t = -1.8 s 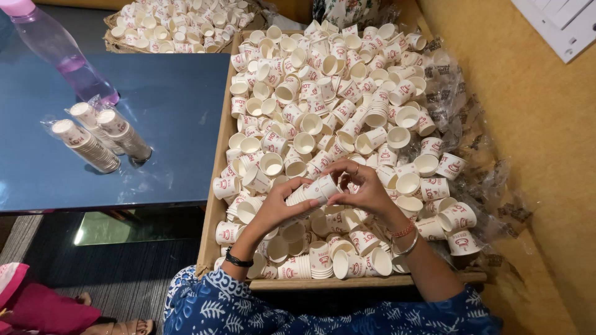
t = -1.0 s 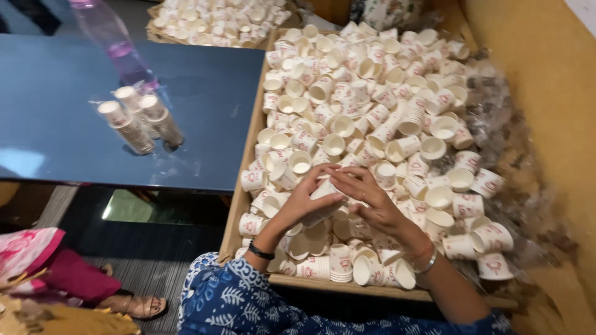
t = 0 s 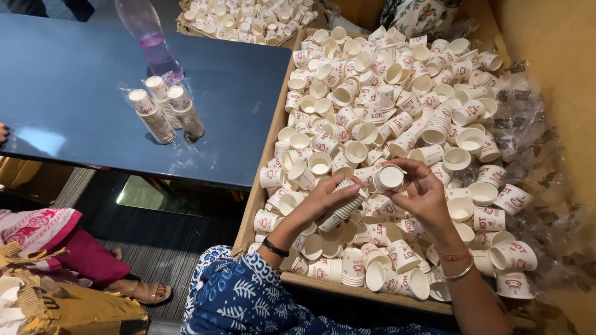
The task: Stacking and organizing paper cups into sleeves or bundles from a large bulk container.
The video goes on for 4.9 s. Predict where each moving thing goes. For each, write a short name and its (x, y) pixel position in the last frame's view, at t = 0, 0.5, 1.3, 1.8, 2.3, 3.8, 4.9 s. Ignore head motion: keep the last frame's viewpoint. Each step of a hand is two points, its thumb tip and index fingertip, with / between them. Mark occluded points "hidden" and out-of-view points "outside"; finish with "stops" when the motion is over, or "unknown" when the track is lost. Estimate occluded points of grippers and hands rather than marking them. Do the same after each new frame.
white paper cup with red print: (388, 179) (371, 189) hidden hidden hidden hidden hidden
white paper cup with red print: hidden hidden hidden (391, 194) (360, 185) hidden hidden
left hand: (356, 188)/(362, 188) (360, 197)/(366, 189) (352, 181)/(362, 174) (351, 181)/(362, 174) (356, 192)/(364, 198) (352, 183)/(366, 175) (353, 199)/(361, 183)
right hand: (390, 195)/(397, 157) (383, 202)/(377, 190) (370, 200)/(373, 183) (380, 199)/(385, 189) (374, 194)/(368, 191) (402, 167)/(393, 159) (376, 182)/(372, 168)

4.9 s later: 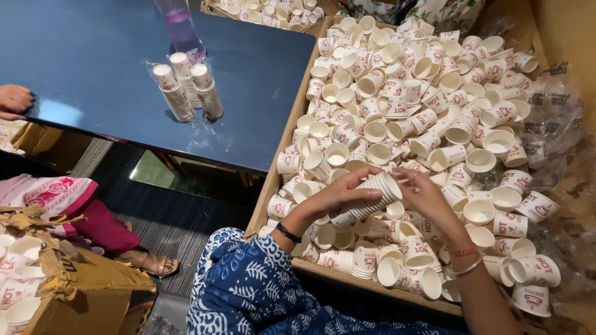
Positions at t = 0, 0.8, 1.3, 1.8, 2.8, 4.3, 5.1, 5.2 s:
tall stack of paper cups: (367, 198) (361, 195) (365, 198) (366, 194) (369, 194) (376, 200) (378, 192) (377, 192)
white paper cup with red print: hidden hidden hidden hidden (435, 148) (418, 181) hidden hidden
left hand: (378, 192)/(386, 177) (379, 185)/(385, 176) (380, 194)/(388, 178) (382, 190)/(394, 164) (380, 189)/(388, 167) (386, 201)/(400, 172) (379, 193)/(393, 153) (381, 196)/(392, 153)
right hand: (400, 178)/(395, 164) (420, 171)/(424, 153) (415, 168)/(394, 166) (392, 198)/(394, 197) (444, 164)/(433, 167) (412, 202)/(431, 200) (413, 174)/(411, 168) (400, 206)/(398, 195)

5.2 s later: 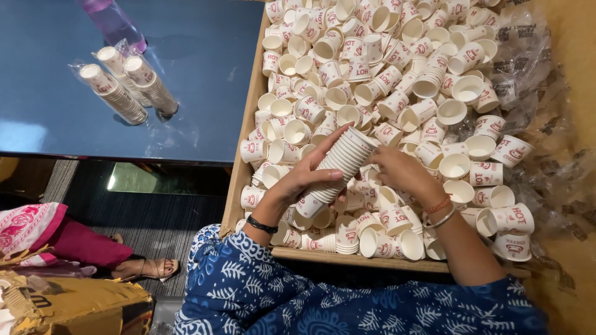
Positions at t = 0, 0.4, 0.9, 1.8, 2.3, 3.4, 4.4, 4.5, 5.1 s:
tall stack of paper cups: (337, 170) (333, 172) (335, 180) (332, 181) (341, 176) (508, 296) (451, 190) (424, 164) (379, 154)
clear printed plastic sleeve: hidden hidden hidden hidden hidden hidden (321, 125) (306, 125) (284, 116)
white paper cup with red print: hidden (404, 128) (375, 148) hidden hidden hidden hidden hidden hidden
white paper cup with red print: hidden hidden hidden (391, 134) (414, 130) hidden hidden hidden hidden
left hand: (340, 176)/(348, 124) (345, 180)/(349, 129) (351, 191)/(357, 140) (347, 189)/(354, 138) (351, 190)/(360, 136) (499, 214)/(509, 194) (379, 132)/(381, 126) (363, 133)/(362, 122) (340, 113)/(333, 109)
right hand: (373, 174)/(369, 163) (412, 119)/(408, 110) (376, 145)/(369, 130) (397, 143)/(410, 110) (418, 118)/(431, 106) outside/(517, 264) (539, 241)/(461, 156) (522, 198)/(424, 126) (403, 162)/(374, 137)

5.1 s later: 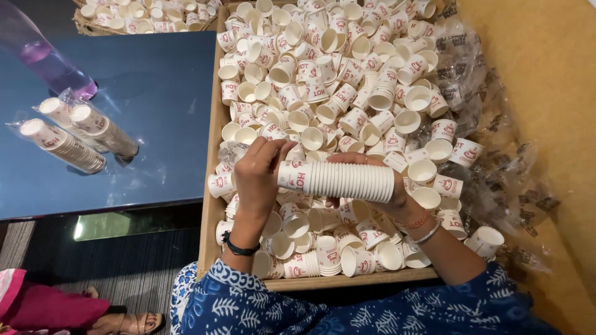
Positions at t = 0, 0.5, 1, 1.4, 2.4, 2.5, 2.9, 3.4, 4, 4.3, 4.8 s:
tall stack of paper cups: (336, 180) (337, 166) (328, 166) (329, 162) (307, 161) (299, 162) (310, 160) (304, 159) (295, 158) (322, 139) (284, 154)
clear printed plastic sleeve: (237, 154) (251, 128) (277, 91) (288, 101) (288, 156) (294, 160) (307, 159) (312, 159) (295, 158) (322, 139) (284, 154)
left hand: (293, 144)/(285, 142) (288, 141)/(289, 131) (306, 155)/(308, 136) (312, 159)/(314, 139) (350, 190)/(362, 172) (360, 201)/(373, 186) (364, 229)/(381, 190) (323, 174)/(319, 164) (320, 179)/(323, 162) (316, 162)/(302, 137) (316, 156)/(287, 128)
right hand: (358, 187)/(330, 161) (387, 166)/(335, 141) (347, 182)/(332, 150) (349, 188)/(336, 141) (340, 175)/(347, 155) (330, 175)/(340, 140) (350, 154)/(344, 150) (358, 167)/(364, 158) (330, 182)/(324, 174) (371, 139)/(372, 118) (357, 137)/(342, 121)

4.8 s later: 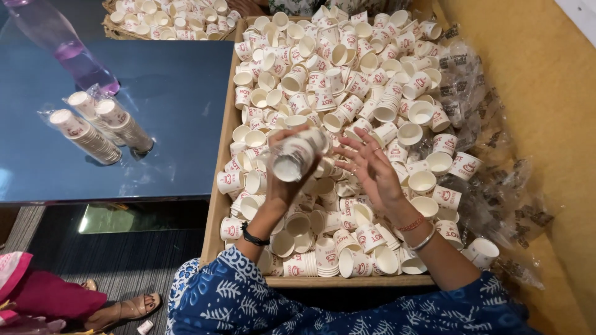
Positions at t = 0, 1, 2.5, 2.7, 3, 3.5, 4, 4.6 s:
tall stack of paper cups: (298, 155) (109, 158) (109, 148) stops
clear printed plastic sleeve: (298, 155) (109, 158) (109, 148) stops
short stack of paper cups: hidden hidden hidden hidden hidden (316, 163) (314, 171) (318, 177)
left hand: (329, 160)/(302, 131) (133, 168)/(103, 171) unknown
right hand: (369, 143)/(354, 128) (373, 150)/(361, 127) (328, 183)/(326, 152) (328, 191)/(326, 155) (332, 185)/(323, 162) (332, 163)/(324, 153) (358, 148)/(355, 141) (355, 152)/(347, 145)

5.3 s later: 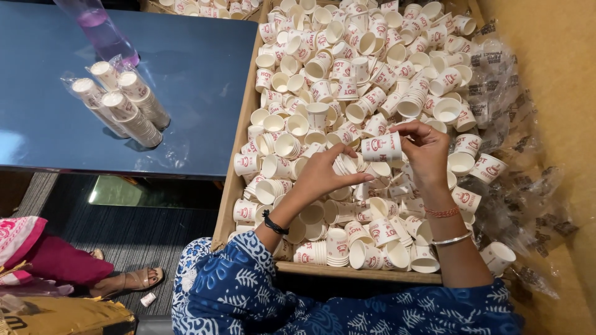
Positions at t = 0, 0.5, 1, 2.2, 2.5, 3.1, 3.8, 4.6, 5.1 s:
white paper cup with red print: (381, 147) (386, 140) (361, 163) hidden hidden hidden hidden hidden hidden
left hand: (367, 180)/(352, 157) (366, 176)/(350, 160) (369, 184)/(355, 147) (359, 188)/(356, 150) (364, 186)/(354, 141) (370, 182)/(363, 152) (372, 181)/(363, 145) (361, 159)/(351, 154) (364, 169)/(342, 145)
right hand: (392, 137)/(391, 130) (392, 137)/(385, 127) (359, 154)/(358, 150) (374, 155)/(372, 147) (390, 144)/(381, 137) (391, 143)/(388, 138) (363, 157)/(357, 149) (373, 174)/(370, 160) (377, 154)/(373, 141)

